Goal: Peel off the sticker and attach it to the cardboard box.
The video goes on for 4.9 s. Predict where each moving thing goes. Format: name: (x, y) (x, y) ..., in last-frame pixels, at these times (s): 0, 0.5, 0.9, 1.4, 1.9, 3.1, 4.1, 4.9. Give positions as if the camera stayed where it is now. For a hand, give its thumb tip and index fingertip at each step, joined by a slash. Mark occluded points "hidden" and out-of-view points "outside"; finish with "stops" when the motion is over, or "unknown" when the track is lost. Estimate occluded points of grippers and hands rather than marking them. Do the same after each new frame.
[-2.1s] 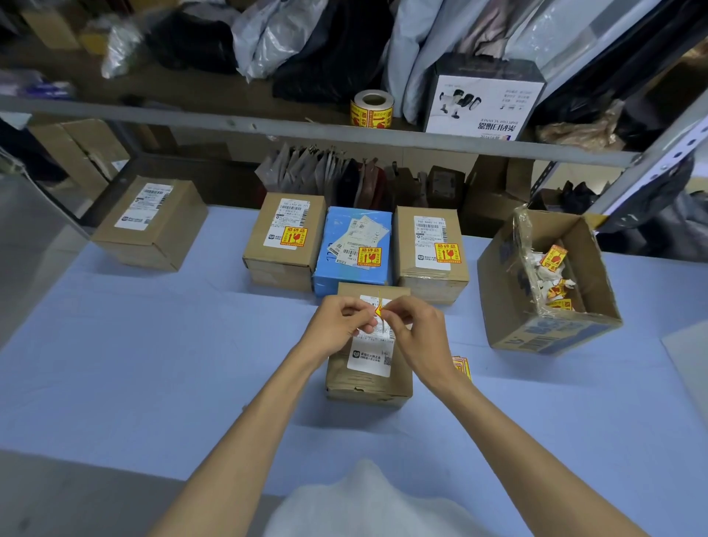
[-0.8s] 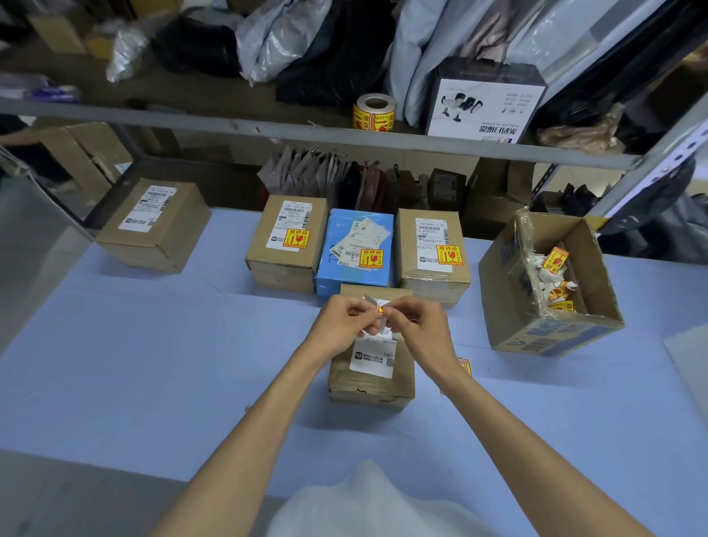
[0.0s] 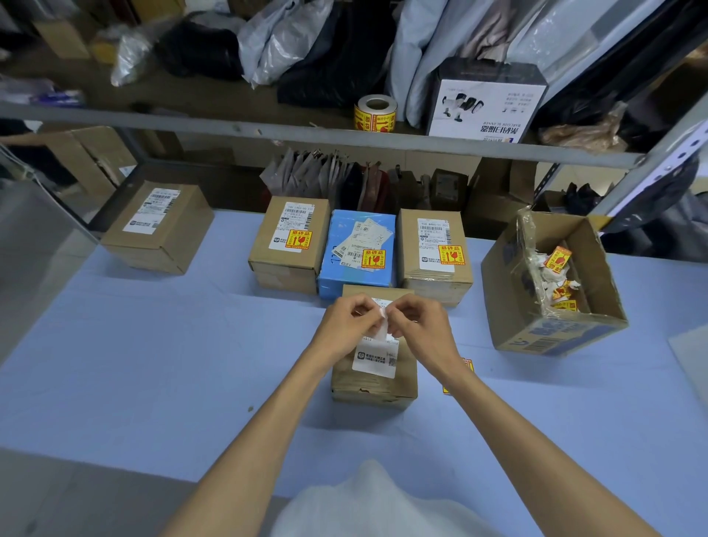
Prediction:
yellow and red fragile sticker: (383, 319) (392, 306) (389, 307) (392, 307) (381, 302) (385, 318) (390, 349) (394, 354)
white sticker backing paper: hidden (369, 309) (341, 294) (342, 298) (343, 303) hidden hidden hidden
left hand: (380, 311)/(383, 317) (357, 307)/(350, 311) (348, 285)/(353, 310) (398, 306)/(388, 303) (373, 298)/(374, 296) (374, 311)/(373, 321) (379, 342)/(375, 349) (383, 345)/(375, 349)
right hand: (391, 309)/(384, 315) (413, 301)/(406, 305) (411, 299)/(404, 303) (398, 300)/(391, 301) (397, 297)/(396, 298) (399, 315)/(400, 316) (401, 351)/(425, 339) (402, 353)/(426, 342)

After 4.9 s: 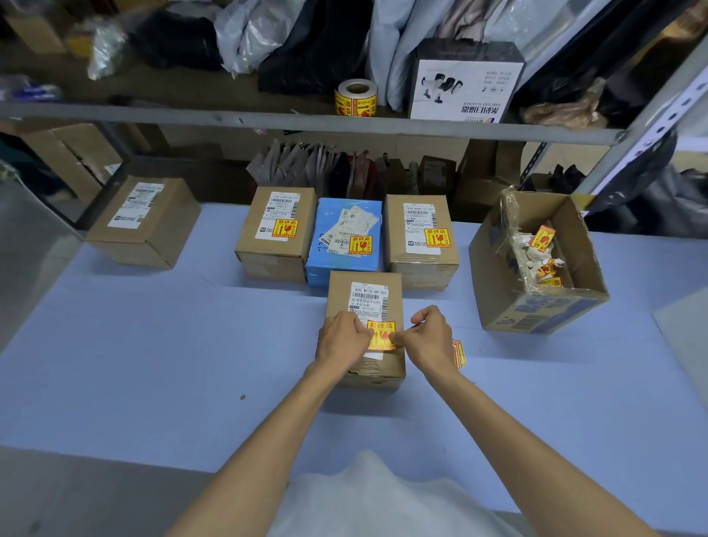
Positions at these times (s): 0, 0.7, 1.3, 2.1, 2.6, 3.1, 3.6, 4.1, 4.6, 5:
white sticker backing paper: hidden hidden hidden hidden hidden hidden hidden (337, 311) (355, 286) (375, 287)
left hand: (369, 327)/(362, 332) (376, 333)/(353, 324) (373, 321)/(342, 320) (371, 325)/(345, 318) (381, 335)/(348, 314) (371, 344)/(347, 317) (366, 321)/(344, 316) (347, 322)/(353, 307) (363, 286)/(377, 294) (372, 279)/(376, 273)
right hand: (389, 335)/(412, 323) (392, 332)/(409, 323) (381, 329)/(405, 326) (378, 324)/(401, 315) (375, 336)/(399, 306) (384, 344)/(399, 308) (384, 324)/(400, 313) (387, 319)/(400, 295) (359, 293)/(354, 279) (374, 278)/(371, 274)

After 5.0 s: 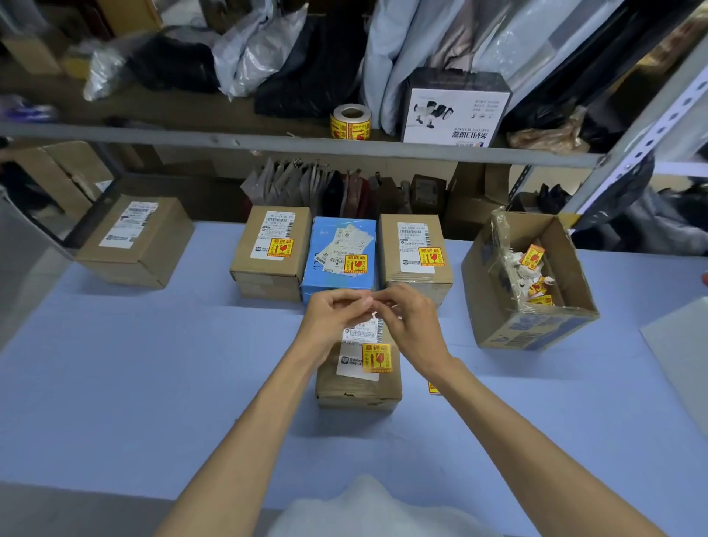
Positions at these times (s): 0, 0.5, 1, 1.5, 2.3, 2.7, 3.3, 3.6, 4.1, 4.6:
brown cardboard box with white label: (360, 354) (360, 354) (360, 354) (360, 354) (360, 354) (360, 354) (357, 350) (303, 347) (174, 320) (184, 251)
yellow and red fragile sticker: (376, 358) (376, 358) (376, 358) (376, 358) (376, 358) (376, 358) (375, 359) (316, 367) (181, 340) (191, 255)
white sticker backing paper: (373, 308) (385, 296) (399, 282) (502, 261) hidden hidden hidden hidden hidden hidden
left hand: (370, 300)/(373, 294) (381, 291)/(384, 286) (394, 278)/(401, 281) (502, 268)/(501, 264) (531, 262)/(521, 239) (400, 293)/(399, 273) (346, 357)/(324, 322) (282, 364)/(265, 324) (140, 336)/(128, 294) (157, 258)/(147, 229)
right hand: (372, 299)/(368, 295) (387, 291)/(382, 286) (402, 285)/(400, 279) (502, 265)/(502, 264) (550, 246)/(550, 248) (429, 288)/(430, 288) (373, 358)/(385, 322) (304, 366)/(333, 321) (162, 338)/(196, 281) (171, 253)/(192, 228)

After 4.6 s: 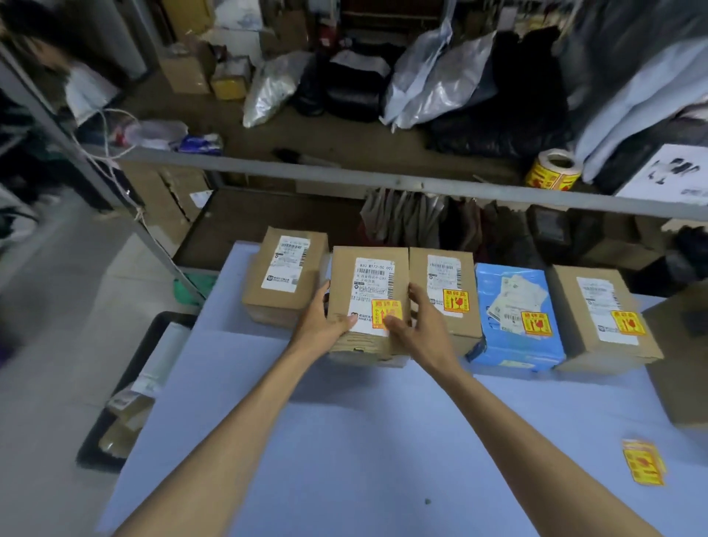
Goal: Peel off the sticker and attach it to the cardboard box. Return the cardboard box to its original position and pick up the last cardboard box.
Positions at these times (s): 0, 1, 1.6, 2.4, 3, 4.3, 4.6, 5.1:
brown cardboard box with white label: (370, 304) (363, 284) (363, 295) stops
brown cardboard box with white label: (285, 276) (289, 274) (271, 303) (436, 432) (556, 431) (574, 455) (583, 462) (579, 459)
yellow and red fragile sticker: (387, 313) (381, 294) stops
left hand: (359, 318)/(336, 280) (288, 258)/(279, 233) (246, 316)/(237, 280) (431, 478)/(402, 398) (559, 459)/(525, 388) (563, 460)/(532, 415) (567, 461)/(536, 415) (567, 458)/(534, 410)
right hand: (384, 317)/(399, 287) (331, 288)/(337, 258) (265, 320)/(297, 282) (463, 481)/(497, 410) (599, 468)/(623, 415) (621, 484)/(626, 426) (625, 485)/(640, 434) outside/(659, 531)

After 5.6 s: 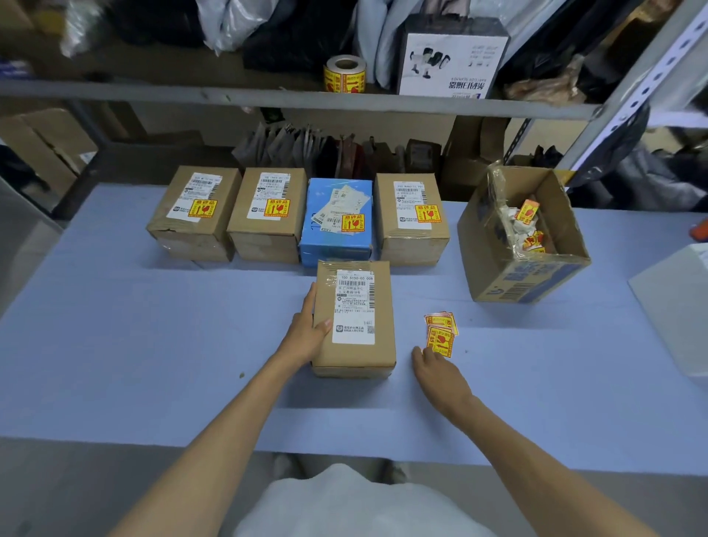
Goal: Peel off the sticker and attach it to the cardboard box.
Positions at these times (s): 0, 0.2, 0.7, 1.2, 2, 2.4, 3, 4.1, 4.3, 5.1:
yellow and red fragile sticker: (439, 341) (435, 327) (366, 280) (364, 280) (371, 264) (370, 265) (351, 265) (351, 270) (352, 269) (353, 258)
left hand: (332, 314)/(314, 280) (330, 317)/(314, 278) (347, 279)/(348, 276) (346, 271)/(350, 271) (350, 256)/(349, 261) (347, 259)/(351, 264) (348, 257)/(354, 260) (348, 257)/(350, 260) (351, 248)/(350, 258) (308, 241)/(321, 251)
right hand: (430, 372)/(420, 344) (440, 334)/(441, 318) (380, 280)/(370, 283) (362, 269)/(360, 270) (366, 251)/(369, 240) (363, 252)/(368, 241) (353, 260)/(349, 260) (352, 257)/(348, 260) (350, 252)/(345, 260) (372, 247)/(364, 253)

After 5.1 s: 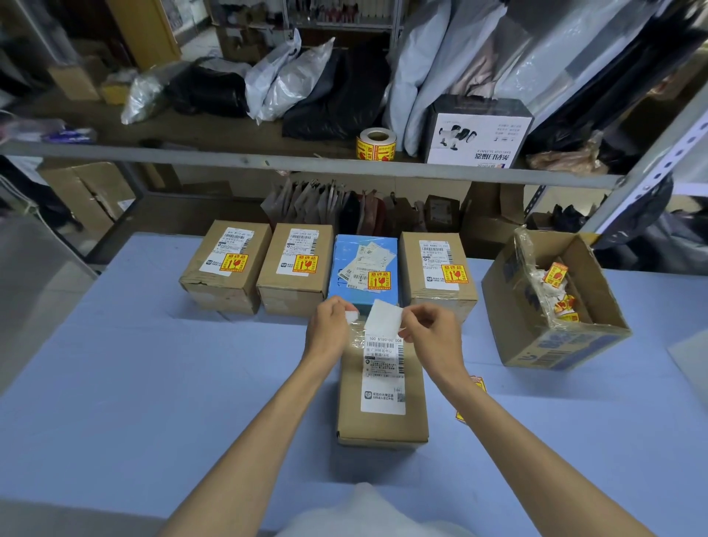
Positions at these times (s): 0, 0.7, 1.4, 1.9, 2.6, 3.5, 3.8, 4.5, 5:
yellow and red fragile sticker: (384, 320) (389, 312) (389, 306) (409, 300) (390, 339) (392, 360) (396, 375) (393, 385) (394, 389)
white sticker backing paper: (351, 316) (352, 285) (357, 307) hidden hidden hidden hidden hidden hidden
left hand: (341, 304)/(354, 315) (358, 281)/(356, 310) (383, 305)/(383, 310) (324, 295)/(339, 298) (372, 323)/(370, 340) (378, 352)/(377, 355) (383, 369)/(369, 361) (375, 384)/(362, 371) (375, 386)/(363, 377)
right hand: (406, 313)/(398, 318) (411, 308)/(402, 313) (410, 302)/(407, 295) (425, 298)/(422, 300) (406, 337)/(403, 338) (405, 358)/(406, 357) (399, 376)/(410, 372) (407, 384)/(417, 370) (407, 391)/(421, 385)

